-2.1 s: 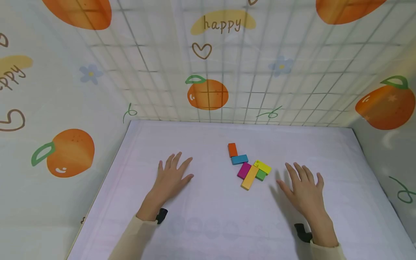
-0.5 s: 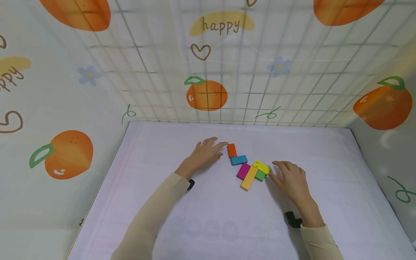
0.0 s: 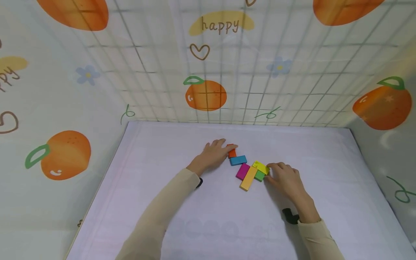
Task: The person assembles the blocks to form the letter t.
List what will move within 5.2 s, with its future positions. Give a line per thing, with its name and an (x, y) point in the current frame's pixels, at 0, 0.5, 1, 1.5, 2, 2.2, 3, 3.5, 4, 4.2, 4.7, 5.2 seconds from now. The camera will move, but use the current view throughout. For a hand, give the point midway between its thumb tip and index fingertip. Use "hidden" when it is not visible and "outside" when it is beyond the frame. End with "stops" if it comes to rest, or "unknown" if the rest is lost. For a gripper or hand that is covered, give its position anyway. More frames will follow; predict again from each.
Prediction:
red-orange rectangular block: (232, 152) (232, 152) (231, 153) (230, 153) (228, 154) (227, 154) (219, 159) (211, 165) (203, 170) (202, 172) (202, 178) (202, 180)
yellow rectangular block: (261, 168) (261, 167) (261, 168) (262, 167) (263, 167) (263, 167) (259, 166) (251, 168) (243, 171) (240, 172) (236, 174) (229, 177)
left hand: (231, 151) (231, 151) (229, 152) (228, 153) (226, 153) (225, 153) (217, 159) (209, 166) (201, 171) (200, 173) (200, 178) (200, 181)
right hand: (265, 173) (265, 173) (265, 172) (267, 171) (268, 170) (268, 169) (264, 169) (256, 171) (247, 174) (244, 175) (240, 176) (234, 179)

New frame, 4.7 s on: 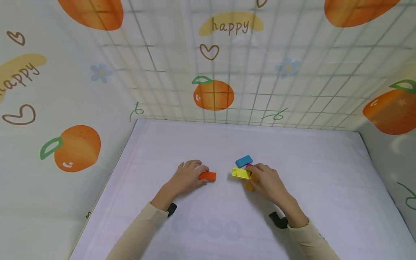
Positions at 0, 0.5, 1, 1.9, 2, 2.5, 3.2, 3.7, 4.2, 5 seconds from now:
yellow rectangular block: (241, 173) (234, 176) (226, 179) stops
right hand: (245, 176) (239, 178) (232, 180) (228, 182) (228, 182) (228, 182) (228, 182) (227, 182) (232, 178) (245, 174)

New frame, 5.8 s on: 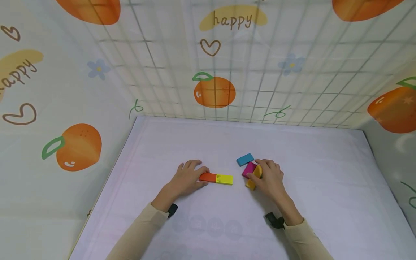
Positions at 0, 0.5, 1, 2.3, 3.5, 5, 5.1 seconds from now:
magenta rectangular block: (249, 170) (249, 170) (249, 170) (243, 169) (230, 166) (218, 165) (218, 165)
right hand: (250, 168) (249, 169) (248, 170) (241, 170) (228, 167) (216, 165) (216, 165)

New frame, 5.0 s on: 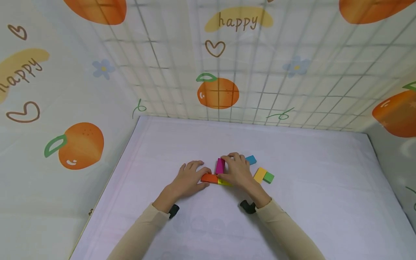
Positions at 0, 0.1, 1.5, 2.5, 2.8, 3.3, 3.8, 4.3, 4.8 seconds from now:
right hand: (218, 166) (218, 166) (222, 165) (238, 163) (246, 161) (249, 162) (247, 163) stops

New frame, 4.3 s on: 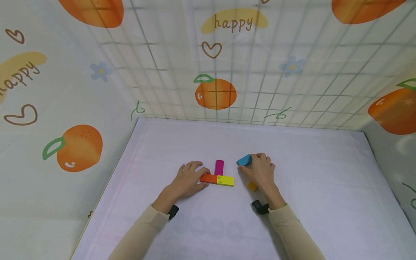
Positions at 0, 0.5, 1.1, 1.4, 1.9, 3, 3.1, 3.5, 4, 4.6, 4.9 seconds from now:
blue rectangular block: (244, 160) (244, 161) (240, 164) (237, 167) (232, 173) (219, 186) (218, 186) (216, 189) stops
right hand: (244, 162) (243, 161) (239, 165) (236, 167) (230, 174) (217, 186) (217, 187) (214, 191) stops

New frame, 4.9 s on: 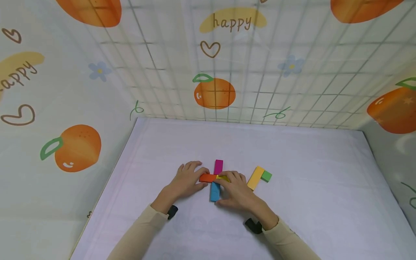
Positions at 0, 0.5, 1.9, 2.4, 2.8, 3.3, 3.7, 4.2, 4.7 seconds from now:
blue rectangular block: (215, 191) (215, 192) (215, 192) (215, 192) (215, 192) (215, 193) (215, 194) (225, 197) (237, 199)
right hand: (213, 192) (214, 192) (214, 192) (215, 191) (215, 192) (215, 193) (215, 195) (225, 197) (237, 200)

